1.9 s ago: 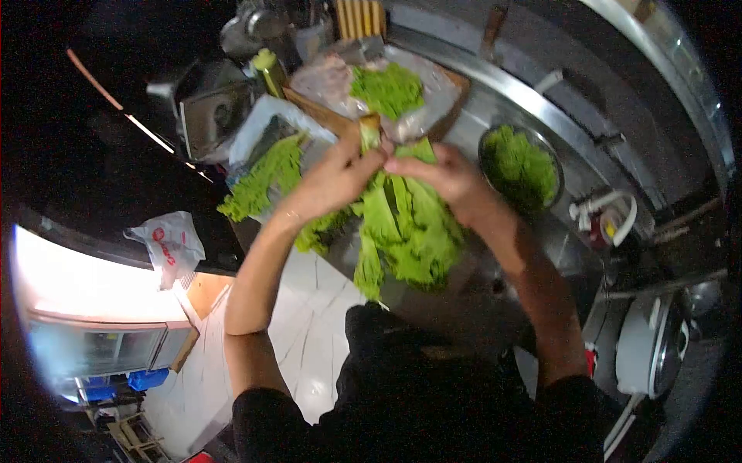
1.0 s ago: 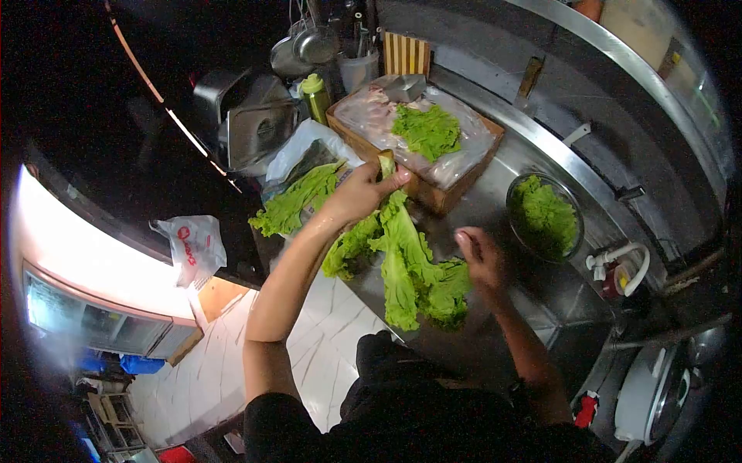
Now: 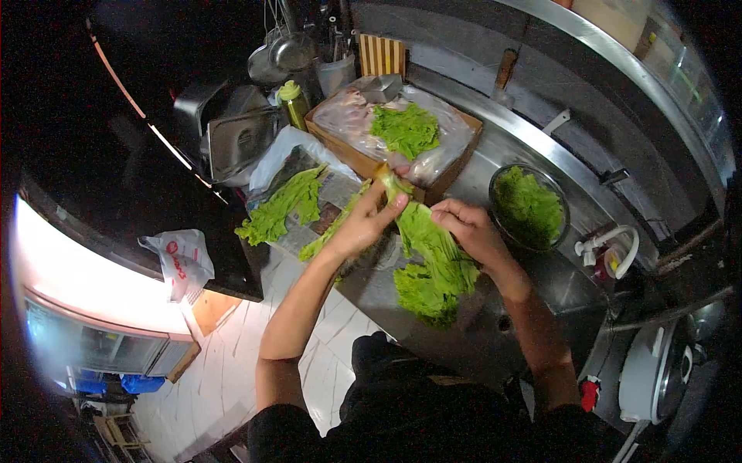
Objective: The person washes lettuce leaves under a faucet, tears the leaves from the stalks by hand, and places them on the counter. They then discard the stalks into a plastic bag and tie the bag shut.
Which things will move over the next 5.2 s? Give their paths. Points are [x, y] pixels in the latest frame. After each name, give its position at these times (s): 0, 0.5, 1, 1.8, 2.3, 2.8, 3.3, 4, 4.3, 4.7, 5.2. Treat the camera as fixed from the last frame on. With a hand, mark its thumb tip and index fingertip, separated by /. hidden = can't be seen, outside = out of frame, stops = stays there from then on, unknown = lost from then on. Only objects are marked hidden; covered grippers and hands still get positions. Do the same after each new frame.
lettuce stalk with green leaves: [427, 231] [400, 263] [339, 267] [370, 236] [351, 249] [361, 248] [367, 251] [338, 263] [358, 252] [362, 245] [378, 245]
left hand: [402, 186]/[407, 168] [396, 188]/[413, 199] [338, 188]/[347, 191] [373, 183]/[380, 177] [363, 174]/[367, 177] [391, 187]/[389, 197] [395, 191]/[397, 201] [332, 192]/[351, 201] [347, 181]/[363, 187] [367, 170]/[366, 169] [373, 170]/[381, 169]
right hand: [436, 213]/[433, 215] [425, 222]/[424, 216] [441, 227]/[439, 229] [373, 258]/[389, 250] [415, 228]/[405, 212] [407, 225]/[415, 207] [401, 212]/[404, 204] [442, 238]/[444, 231] [438, 230]/[445, 222] [398, 243]/[403, 237] [397, 223]/[398, 211]

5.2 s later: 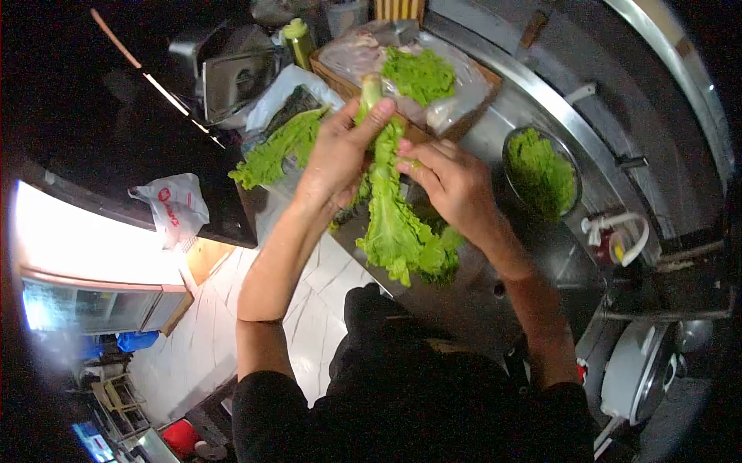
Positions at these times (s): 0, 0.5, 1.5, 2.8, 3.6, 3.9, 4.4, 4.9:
lettuce stalk with green leaves: [386, 191] [367, 208] [383, 170] [374, 180] [399, 181] [402, 186] [411, 191] [354, 195]
left hand: [387, 105]/[396, 106] [348, 104]/[362, 118] [363, 120]/[379, 113] [383, 140]/[396, 142] [381, 109]/[416, 113] [394, 127]/[413, 122] [400, 128]/[424, 122] [371, 145]/[380, 150]
right hand: [410, 167]/[411, 154] [454, 195]/[462, 191] [411, 216]/[418, 196] [447, 184]/[445, 177] [417, 200]/[419, 196] [443, 184]/[445, 181] [427, 188]/[432, 174] [465, 192]/[463, 185]

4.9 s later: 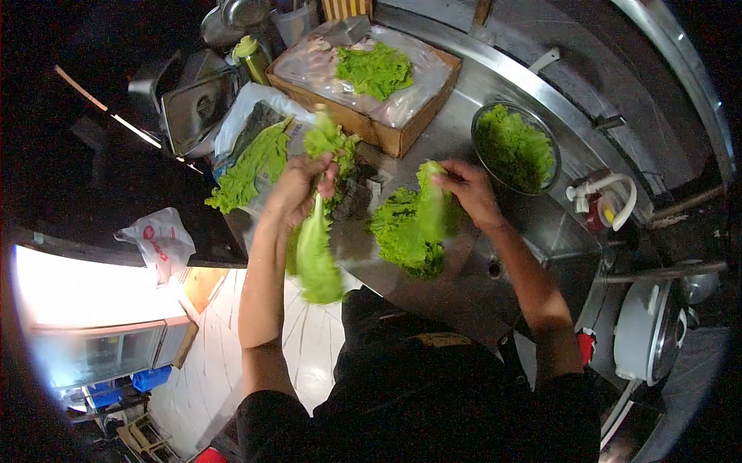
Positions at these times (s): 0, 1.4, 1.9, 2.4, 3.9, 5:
lettuce stalk with green leaves: [319, 206] [365, 191] [321, 195] [341, 170] [364, 174] [312, 176]
left hand: [327, 154]/[337, 156] [353, 140]/[368, 131] [305, 140]/[319, 131] [329, 137]/[330, 129] [363, 139]/[372, 125] [301, 144]/[301, 133]
right hand: [433, 182]/[430, 176] [385, 194]/[387, 183] [431, 186]/[429, 190] [390, 203]/[392, 192] [375, 193]/[384, 190] [409, 206]/[416, 179]

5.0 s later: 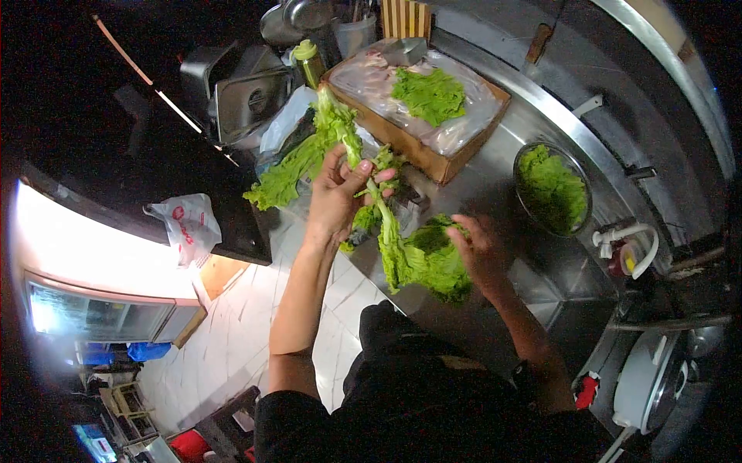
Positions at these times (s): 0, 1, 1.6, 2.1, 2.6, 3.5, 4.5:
lettuce stalk with green leaves: [371, 191] [392, 170] [399, 174] [415, 192] [366, 180] [403, 185] [348, 208]
left hand: [366, 159]/[365, 148] [406, 178]/[395, 157] [413, 183]/[396, 155] [420, 184]/[424, 167] [366, 167]/[376, 151] [407, 172]/[411, 155] [343, 208]/[345, 188]
right hand: [452, 233]/[462, 208] [421, 243]/[435, 227] [426, 239]/[436, 227] [439, 225]/[441, 217] [453, 238]/[456, 244] [422, 227]/[428, 209] [457, 229]/[447, 215]

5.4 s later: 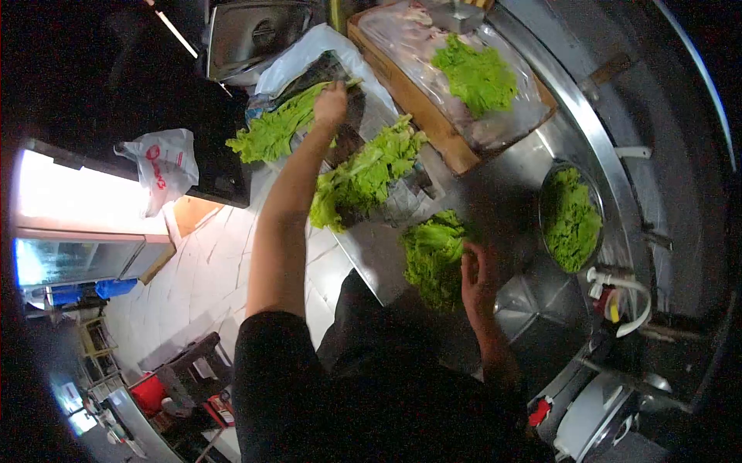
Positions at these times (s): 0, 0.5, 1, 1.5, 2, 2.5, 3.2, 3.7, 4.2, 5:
lettuce stalk with broad green leaves: [284, 124] [283, 122] [198, 205] outside [554, 460] [544, 433] [507, 442] [452, 351] [418, 364] [347, 276]
large green lettuce leaf: hidden hidden hidden hidden hidden hidden [511, 280] [503, 278] [496, 275] [522, 272]
left hand: [344, 93]/[340, 83] [348, 86]/[346, 74] outside [597, 185]/[595, 122] [566, 211]/[577, 185] [550, 235]/[566, 209] [465, 261]/[506, 209] [502, 272]/[485, 243] [472, 239]/[456, 225] [292, 115]/[335, 124]
right hand: [465, 254]/[470, 243] [486, 262]/[492, 249] [538, 249]/[543, 234] [562, 303]/[570, 268] [559, 279]/[562, 273] [551, 272]/[546, 266] [561, 214]/[533, 208] [570, 239]/[549, 215] [539, 279]/[521, 258] [530, 258]/[543, 245]

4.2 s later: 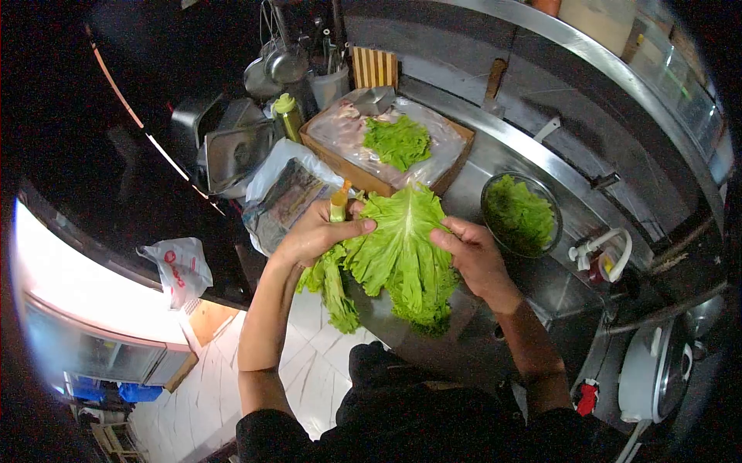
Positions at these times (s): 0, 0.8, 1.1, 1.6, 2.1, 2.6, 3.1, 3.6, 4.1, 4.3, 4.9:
lettuce stalk with broad green leaves: [334, 266] [310, 267] [312, 249] [343, 243] [346, 237] [318, 277] [257, 307] [319, 270] [347, 253] [347, 248] [365, 248]
large green lettuce leaf: [403, 243] [469, 261] [416, 286] hidden hidden hidden hidden hidden hidden hidden hidden
left hand: [373, 224]/[364, 221] [270, 190]/[293, 194] [273, 181]/[294, 179] [336, 166]/[341, 167] [336, 175]/[335, 175] [329, 187]/[351, 198] [236, 220]/[256, 226] [282, 193]/[293, 199] [331, 188]/[328, 185] [333, 185]/[331, 178] [354, 190]/[343, 176]
right hand: [434, 233]/[424, 231] [466, 246]/[478, 235] [414, 292]/[418, 286] [365, 285]/[391, 260] [402, 252]/[392, 248] [417, 237]/[409, 239] [383, 209]/[394, 183] [335, 275]/[330, 255] [371, 233]/[375, 225] [366, 234]/[372, 223] [358, 219]/[364, 225]

